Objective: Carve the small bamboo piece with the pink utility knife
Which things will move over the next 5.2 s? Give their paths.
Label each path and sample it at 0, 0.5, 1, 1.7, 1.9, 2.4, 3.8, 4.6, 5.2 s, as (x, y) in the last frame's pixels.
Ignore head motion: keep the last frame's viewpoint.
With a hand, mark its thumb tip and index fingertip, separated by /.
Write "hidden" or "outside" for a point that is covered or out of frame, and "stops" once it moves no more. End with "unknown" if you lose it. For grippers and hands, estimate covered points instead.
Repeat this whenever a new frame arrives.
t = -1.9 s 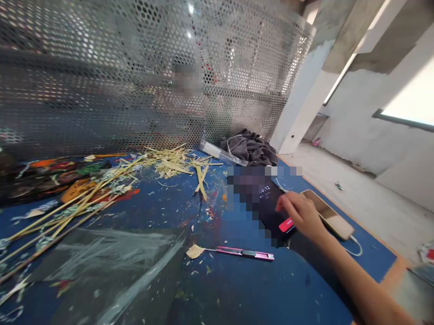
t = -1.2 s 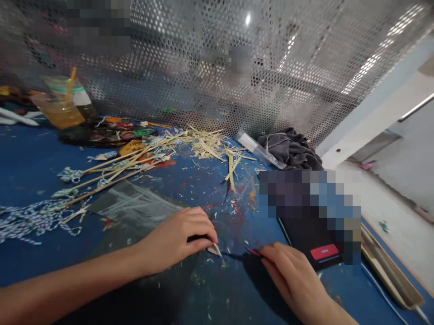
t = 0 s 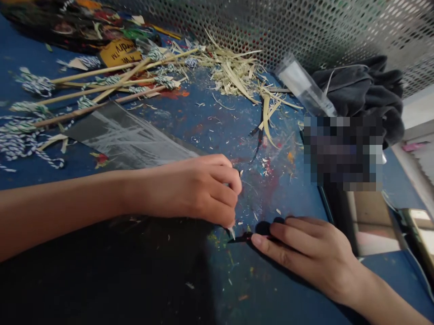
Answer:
pink utility knife: (261, 237) (270, 238) (271, 234) (273, 239) (272, 234) (271, 236) (269, 235) (270, 239) (273, 235)
left hand: (232, 222)/(225, 240) (232, 215)/(223, 231) (241, 219)/(217, 236) (239, 216)/(217, 224) (240, 218)/(219, 227) (241, 213)/(227, 231) (237, 221)/(226, 234) stops
right hand: (278, 246)/(250, 237) (274, 242)/(250, 240) (282, 244)/(252, 236) (278, 246)/(255, 241) (279, 243)/(254, 230) (287, 254)/(256, 234) (277, 243)/(251, 233) (279, 253)/(254, 239) (282, 234)/(265, 230)

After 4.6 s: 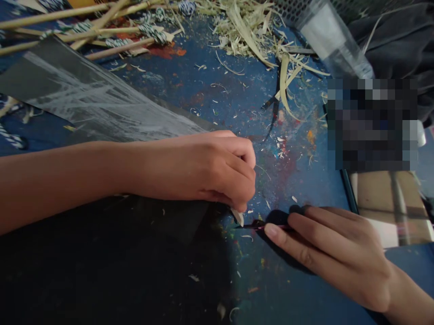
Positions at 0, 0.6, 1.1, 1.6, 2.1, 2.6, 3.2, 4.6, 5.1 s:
pink utility knife: (281, 227) (284, 223) (300, 221) (266, 240) (251, 224) (257, 214) (262, 231) (263, 237) (260, 229)
small bamboo piece: (238, 217) (238, 217) (239, 215) (236, 217) (236, 220) (241, 221) (252, 251) (246, 237) (251, 242)
left hand: (245, 207)/(237, 221) (245, 208)/(234, 220) (241, 200)/(235, 220) (240, 207)/(237, 219) (244, 207)/(224, 224) (244, 210)/(230, 226) (251, 234)/(237, 245) (246, 231)/(238, 238) (242, 231)/(234, 235)
right hand: (293, 244)/(264, 229) (298, 224)/(276, 218) (312, 219)/(296, 218) (262, 239)/(268, 233) (251, 230)/(273, 224) (236, 240)/(267, 213) (230, 273)/(266, 222) (243, 266)/(269, 226) (237, 264)/(270, 222)

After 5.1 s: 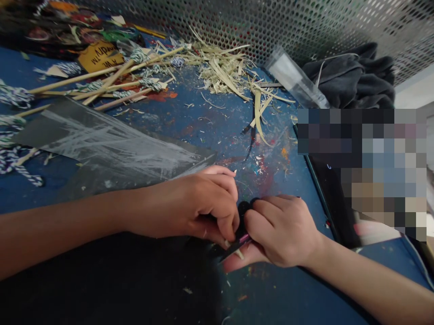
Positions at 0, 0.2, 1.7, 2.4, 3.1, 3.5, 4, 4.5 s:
pink utility knife: (244, 239) (247, 242) (248, 234) (247, 246) (250, 246) (243, 242) (248, 254) (248, 253)
small bamboo piece: (236, 251) (231, 246) (240, 252) (238, 259) (237, 261) (236, 257) (232, 256) (232, 258)
left hand: (229, 243)/(221, 247) (233, 243)/(221, 248) (239, 245)/(221, 243) (235, 255)/(223, 251) (233, 255)/(222, 252) (234, 249)/(221, 251) (231, 258)/(223, 260) (231, 262)/(220, 262)
right hand: (223, 270)/(255, 233) (225, 271)/(257, 234) (222, 273)/(261, 233) (221, 281)/(261, 238) (224, 287)/(262, 240) (227, 287)/(256, 236) (226, 289)/(260, 244) (226, 275)/(258, 239)

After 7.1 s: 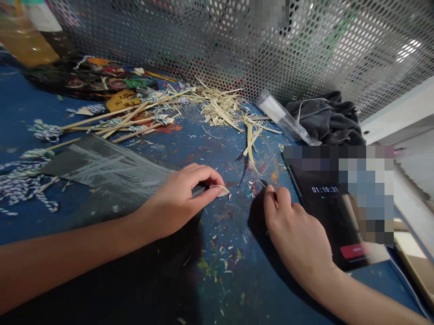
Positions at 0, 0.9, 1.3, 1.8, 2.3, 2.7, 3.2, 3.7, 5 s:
pink utility knife: (266, 185) (251, 222) (248, 214) (256, 210) (253, 212) (251, 213) (251, 217) (249, 215) (245, 213)
small bamboo piece: (222, 190) (221, 211) (221, 210) (219, 214) stops
left hand: (226, 188)/(221, 191) (223, 196)/(224, 203) (221, 199)/(224, 205) (224, 207)/(226, 211) (222, 205)/(233, 193) (222, 205)/(229, 196) (219, 204)/(224, 201) (219, 203)/(218, 202) (219, 215)/(214, 205)
right hand: (282, 206)/(270, 192) (255, 235)/(240, 226) (251, 223)/(239, 214) (257, 220)/(245, 213) (254, 218)/(242, 212) (257, 221)/(242, 215) (253, 228)/(242, 224) (254, 225)/(239, 216) (248, 222)/(238, 217)

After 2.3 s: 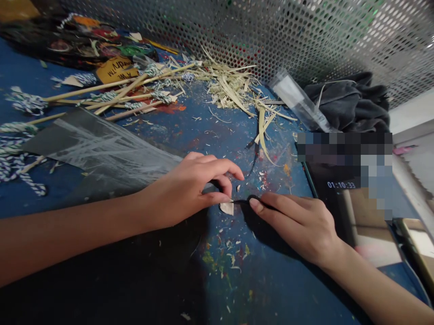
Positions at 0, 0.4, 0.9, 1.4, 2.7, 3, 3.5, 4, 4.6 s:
pink utility knife: (264, 205) (262, 207) (261, 210) (259, 208) (256, 207) (256, 207) (254, 202) (251, 207) (242, 199)
left hand: (230, 195)/(242, 183) (229, 196)/(238, 186) (227, 195)/(232, 192) (226, 194)/(226, 193) (226, 206)/(221, 196) (229, 212)/(229, 204) (232, 211)/(229, 195) (232, 213)/(228, 194) (231, 211)/(228, 198)
right hand: (265, 212)/(251, 205) (270, 216)/(251, 208) (263, 223)/(250, 217) (265, 220)/(247, 208) (259, 217)/(247, 209) (255, 217)/(246, 210) (257, 211)/(245, 206) (253, 221)/(241, 210) (260, 211)/(245, 202)

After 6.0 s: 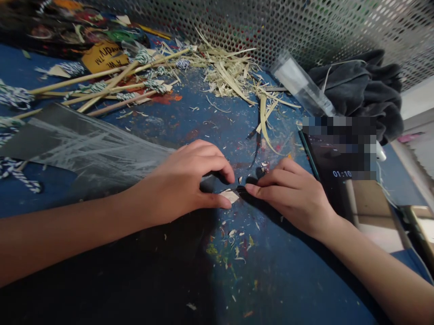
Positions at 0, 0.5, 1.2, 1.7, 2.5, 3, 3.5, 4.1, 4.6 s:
pink utility knife: (244, 189) (242, 192) (241, 195) (237, 196) (229, 183) (228, 183) (237, 187) (257, 186) (268, 198)
small bamboo piece: (230, 196) (229, 196) (228, 197) (225, 198) (219, 186) (218, 184) (219, 181) (221, 182) (220, 177)
left hand: (233, 205)/(231, 185) (231, 204)/(230, 187) (230, 205)/(229, 188) (224, 206)/(226, 193) (221, 193)/(216, 187) (220, 188)/(216, 183) (219, 185)/(218, 183) (222, 184)/(220, 184) (229, 181)/(224, 181)
right hand: (255, 192)/(248, 195) (252, 199)/(251, 204) (253, 202)/(248, 208) (250, 203)/(242, 201) (237, 192)/(239, 191) (235, 196)/(236, 192) (247, 214)/(241, 191) (318, 187)/(356, 156) (319, 213)/(340, 172)

